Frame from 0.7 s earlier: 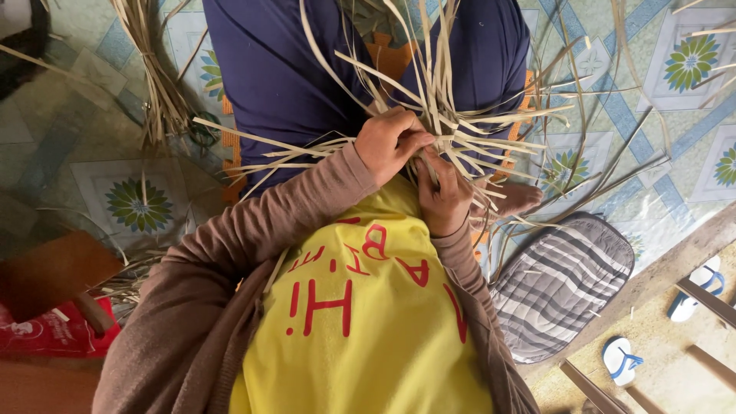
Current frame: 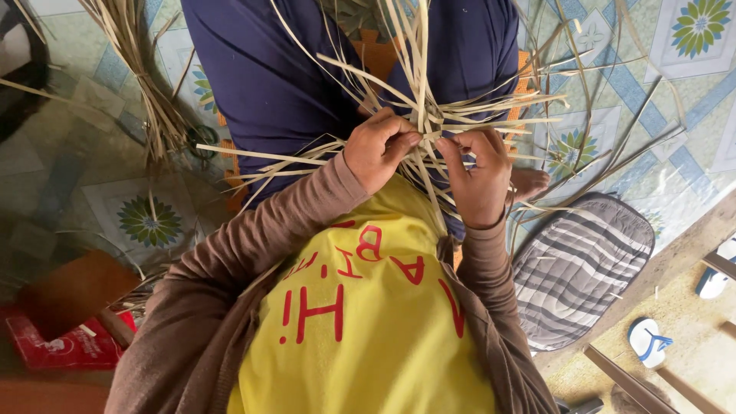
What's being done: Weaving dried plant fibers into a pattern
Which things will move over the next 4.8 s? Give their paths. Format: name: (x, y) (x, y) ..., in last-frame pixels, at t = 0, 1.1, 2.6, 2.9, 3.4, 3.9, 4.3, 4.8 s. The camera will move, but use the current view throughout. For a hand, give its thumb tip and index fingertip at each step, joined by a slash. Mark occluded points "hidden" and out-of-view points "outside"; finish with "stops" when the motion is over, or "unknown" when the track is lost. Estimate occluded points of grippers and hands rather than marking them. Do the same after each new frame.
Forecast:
left hand: (416, 131)/(416, 138) (423, 138)/(421, 141) (425, 140)/(429, 135) (424, 144)/(426, 139) (423, 145)/(423, 145) (421, 135)/(427, 126) (419, 133)/(422, 130) (423, 147)/(418, 150)
right hand: (441, 137)/(450, 145) (418, 162)/(421, 162) (428, 125)/(442, 110) (432, 116)/(432, 119) (475, 65)/(486, 73) (428, 122)/(436, 117) (429, 144)/(431, 142) (443, 155)/(431, 156)

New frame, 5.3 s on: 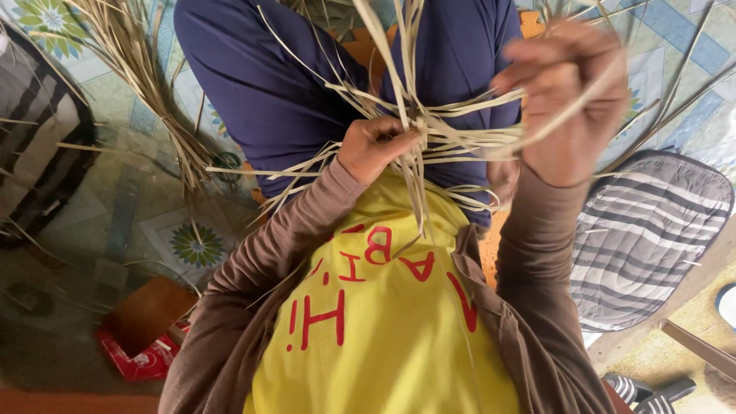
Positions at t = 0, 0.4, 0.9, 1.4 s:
right hand: (544, 85)/(553, 51) (404, 208)/(396, 194) (444, 131)/(451, 137) (410, 153)/(424, 127)

